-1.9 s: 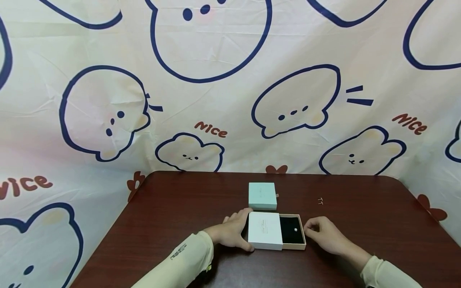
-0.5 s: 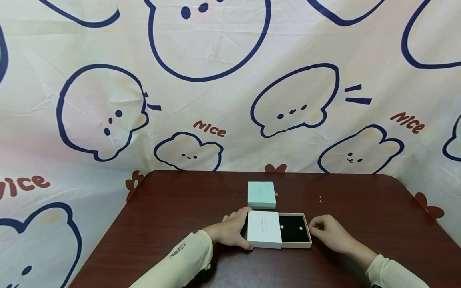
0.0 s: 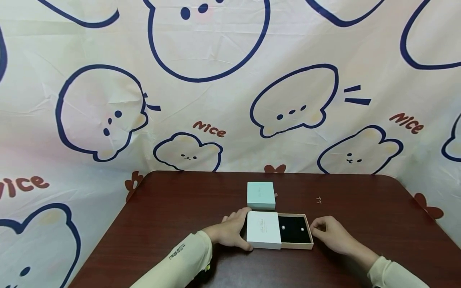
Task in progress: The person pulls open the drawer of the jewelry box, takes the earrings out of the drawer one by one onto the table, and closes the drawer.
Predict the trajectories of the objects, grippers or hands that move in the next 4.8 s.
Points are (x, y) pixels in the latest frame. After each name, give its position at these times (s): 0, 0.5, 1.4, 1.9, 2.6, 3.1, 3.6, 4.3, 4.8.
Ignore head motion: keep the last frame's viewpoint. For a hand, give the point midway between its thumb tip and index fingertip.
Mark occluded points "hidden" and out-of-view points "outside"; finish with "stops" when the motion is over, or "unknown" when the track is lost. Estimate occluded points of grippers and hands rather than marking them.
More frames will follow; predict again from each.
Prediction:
right hand: (304, 232) (307, 233) (309, 233) (309, 231) (311, 222) (307, 218) (301, 221) (294, 224) (289, 226)

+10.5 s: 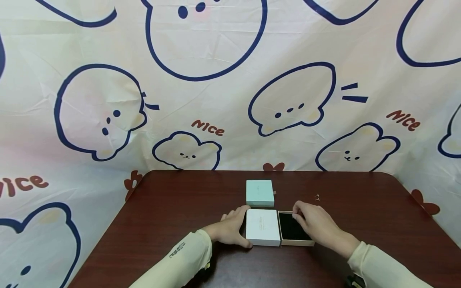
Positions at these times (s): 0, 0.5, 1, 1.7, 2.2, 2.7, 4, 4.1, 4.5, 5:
right hand: (289, 216) (297, 212) (305, 209) (312, 211) (317, 214) (320, 214) stops

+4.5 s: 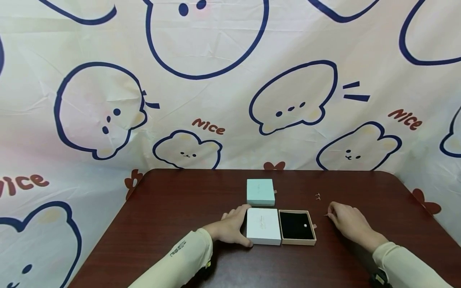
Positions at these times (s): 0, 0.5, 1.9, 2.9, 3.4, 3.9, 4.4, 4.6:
right hand: (324, 215) (324, 216) (324, 216) (325, 215) (324, 213) (318, 212) (310, 214) (308, 215)

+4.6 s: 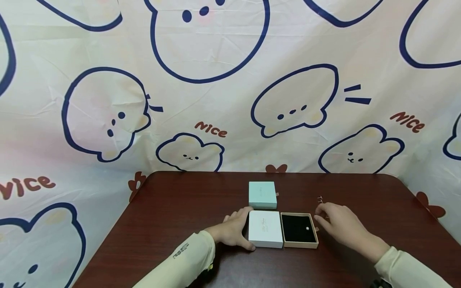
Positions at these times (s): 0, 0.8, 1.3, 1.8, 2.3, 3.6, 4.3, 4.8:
right hand: (310, 217) (303, 224) (302, 228) (302, 230) (303, 231) (302, 228) (303, 226) (305, 224)

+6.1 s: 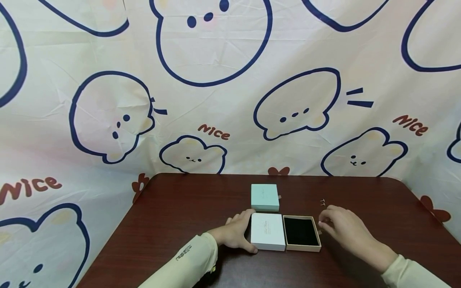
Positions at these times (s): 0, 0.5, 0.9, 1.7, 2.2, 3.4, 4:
right hand: (314, 224) (319, 223) (322, 223) (327, 225) (329, 224) stops

